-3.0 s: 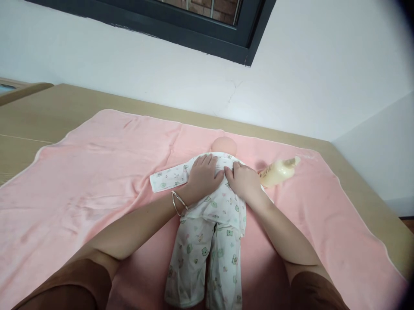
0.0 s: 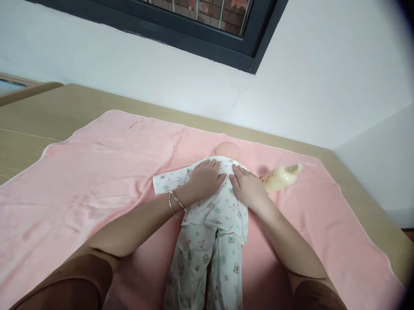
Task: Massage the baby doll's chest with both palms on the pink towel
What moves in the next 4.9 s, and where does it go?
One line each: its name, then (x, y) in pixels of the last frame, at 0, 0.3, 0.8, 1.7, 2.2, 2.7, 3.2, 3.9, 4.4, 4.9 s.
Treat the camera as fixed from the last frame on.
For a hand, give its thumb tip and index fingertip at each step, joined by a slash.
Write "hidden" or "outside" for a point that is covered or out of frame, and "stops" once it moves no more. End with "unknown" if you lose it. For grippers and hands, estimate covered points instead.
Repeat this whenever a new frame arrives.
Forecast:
left hand: (224, 174)/(220, 165) (224, 183)/(223, 168) (224, 173)/(219, 172) (223, 173)/(221, 161) (223, 173)/(220, 161) (221, 173)/(222, 174) (221, 173)/(220, 176) (221, 178)/(219, 177) (221, 172)/(221, 167) (221, 171)/(220, 167)
right hand: (232, 175)/(232, 166) (231, 181)/(229, 167) (229, 176)/(232, 166) (232, 174)/(232, 164) (229, 173)/(232, 165) (231, 177)/(230, 179) (228, 176)/(229, 167) (228, 183)/(227, 173) (227, 174)/(230, 164) (227, 173)/(230, 163)

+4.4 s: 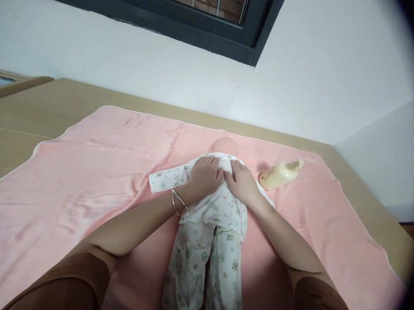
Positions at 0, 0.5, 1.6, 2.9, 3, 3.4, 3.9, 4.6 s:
left hand: (219, 169)/(219, 164) (219, 168)/(219, 164) (217, 164)/(222, 162) (217, 162)/(221, 161) (217, 162)/(221, 162) (214, 161)/(220, 159) (262, 213)/(272, 198) (276, 164)/(286, 171)
right hand: (226, 171)/(228, 161) (226, 171)/(228, 160) (221, 175)/(221, 159) (219, 176)/(215, 164) (219, 176)/(215, 164) (218, 176)/(215, 164) (286, 179)/(280, 154) (305, 176)/(295, 176)

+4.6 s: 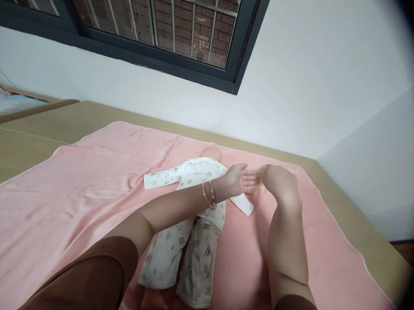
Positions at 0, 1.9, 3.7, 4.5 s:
left hand: (246, 166)/(256, 172) (185, 136)/(212, 147) (178, 157)/(189, 132) (201, 159)/(207, 160)
right hand: (271, 176)/(266, 178) (164, 217)/(172, 172) (175, 221)/(169, 185) (202, 173)/(206, 165)

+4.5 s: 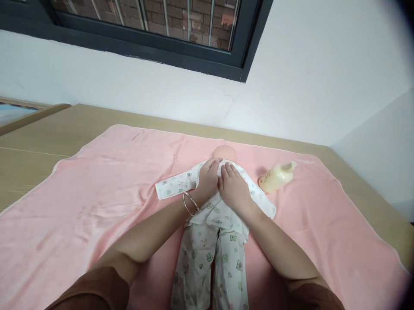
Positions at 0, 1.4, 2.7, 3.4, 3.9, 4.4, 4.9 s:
left hand: (217, 162)/(224, 162) (218, 173)/(221, 164) (223, 177)/(220, 168) (223, 181)/(223, 170) (221, 176)/(217, 179) (223, 176)/(219, 167) (224, 176)/(219, 168)
right hand: (219, 177)/(221, 166) (224, 179)/(228, 167) (228, 177)/(231, 168) (229, 178)/(228, 169) (230, 177)/(233, 180) (229, 177)/(231, 170) (229, 177)/(231, 171)

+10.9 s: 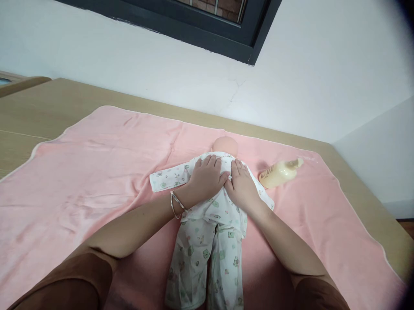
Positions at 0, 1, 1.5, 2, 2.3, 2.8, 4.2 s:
left hand: (226, 172)/(220, 159) (227, 179)/(224, 172) (222, 176)/(224, 164) (221, 175)/(221, 163) (221, 178)/(221, 171) (223, 171)/(220, 158) (220, 171)/(219, 159)
right hand: (226, 176)/(232, 162) (228, 184)/(228, 170) (227, 179)/(227, 165) (225, 179)/(226, 163) (228, 182)/(225, 175) (228, 174)/(229, 160) (227, 174)/(227, 160)

